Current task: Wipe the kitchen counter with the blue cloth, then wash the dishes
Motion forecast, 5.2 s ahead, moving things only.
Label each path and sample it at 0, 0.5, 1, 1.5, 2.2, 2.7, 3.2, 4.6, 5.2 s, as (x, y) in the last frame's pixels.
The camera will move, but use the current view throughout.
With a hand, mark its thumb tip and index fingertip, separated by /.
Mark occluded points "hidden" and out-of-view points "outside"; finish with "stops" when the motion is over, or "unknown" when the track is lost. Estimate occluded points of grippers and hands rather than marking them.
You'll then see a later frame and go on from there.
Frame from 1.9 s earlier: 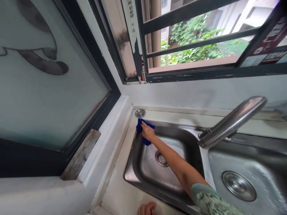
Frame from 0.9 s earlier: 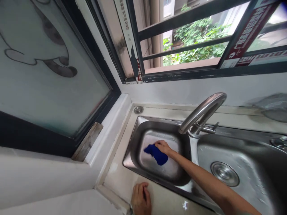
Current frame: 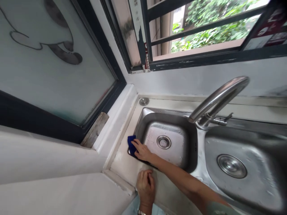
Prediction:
blue cloth: (133, 146) (163, 165) (201, 159) (196, 201) (160, 156) (216, 185) outside hidden outside
left hand: (147, 175)/(152, 174) (149, 173)/(151, 172) (149, 173)/(151, 171) (150, 174)/(152, 172) (149, 173)/(151, 171) (149, 170)/(150, 166) (150, 172)/(150, 167) (178, 183)/(172, 176) (181, 187)/(175, 180)
right hand: (136, 152)/(130, 143) (168, 168)/(159, 165) (213, 164)/(199, 155) outside/(182, 207) (158, 160)/(157, 157) (208, 189)/(208, 185) outside unknown

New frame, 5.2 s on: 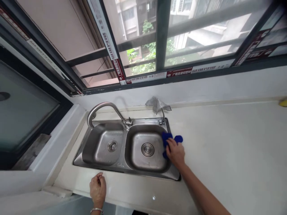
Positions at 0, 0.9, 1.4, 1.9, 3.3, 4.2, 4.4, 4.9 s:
blue cloth: (170, 143) (142, 157) (140, 159) (136, 162) (139, 131) (134, 155) (135, 151) (141, 139)
left hand: (100, 177)/(101, 175) (140, 155)/(144, 151) (135, 157)/(143, 152) (132, 146)/(140, 145) (141, 125)/(139, 127) (132, 142)/(144, 135) (139, 136)/(141, 135) (147, 132)/(145, 134)
right hand: (167, 146)/(165, 141) (147, 159)/(149, 154) (135, 162)/(136, 159) (139, 160)/(132, 158) (139, 138)/(142, 133) (138, 156)/(130, 154) (132, 154)/(130, 153) (132, 149)/(139, 148)

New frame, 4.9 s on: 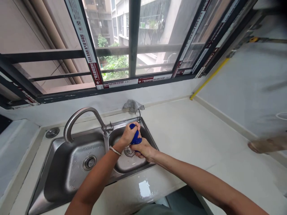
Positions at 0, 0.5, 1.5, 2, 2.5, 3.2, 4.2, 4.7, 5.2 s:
blue cloth: (135, 136) (137, 134) (144, 144) (146, 151) (139, 169) (141, 157) (122, 173) (122, 176) (125, 153)
left hand: (140, 128)/(139, 130) (138, 129)/(139, 129) (138, 150)/(139, 146) (140, 152)/(139, 152) (138, 145)/(137, 146) (132, 146)/(131, 152) (124, 155)/(121, 163) (122, 157)/(120, 165) unknown
right hand: (129, 148)/(135, 145) (130, 145)/(134, 138) (145, 150)/(152, 141) (151, 155)/(153, 145) (152, 155)/(147, 148) (144, 151)/(144, 157) (151, 143)/(149, 149) (139, 147)/(138, 147) (136, 160)/(135, 161)

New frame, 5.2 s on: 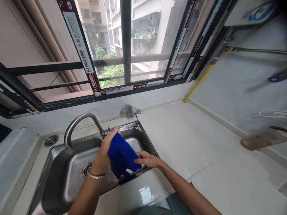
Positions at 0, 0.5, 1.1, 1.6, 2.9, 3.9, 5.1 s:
blue cloth: (123, 156) (152, 152) (176, 150) (208, 144) (177, 159) (187, 147) outside
right hand: (134, 162)/(133, 163) (158, 152)/(159, 146) (209, 132)/(210, 143) (234, 124)/(228, 122) (167, 157)/(166, 146) (178, 143)/(179, 136) (227, 202)/(240, 198)

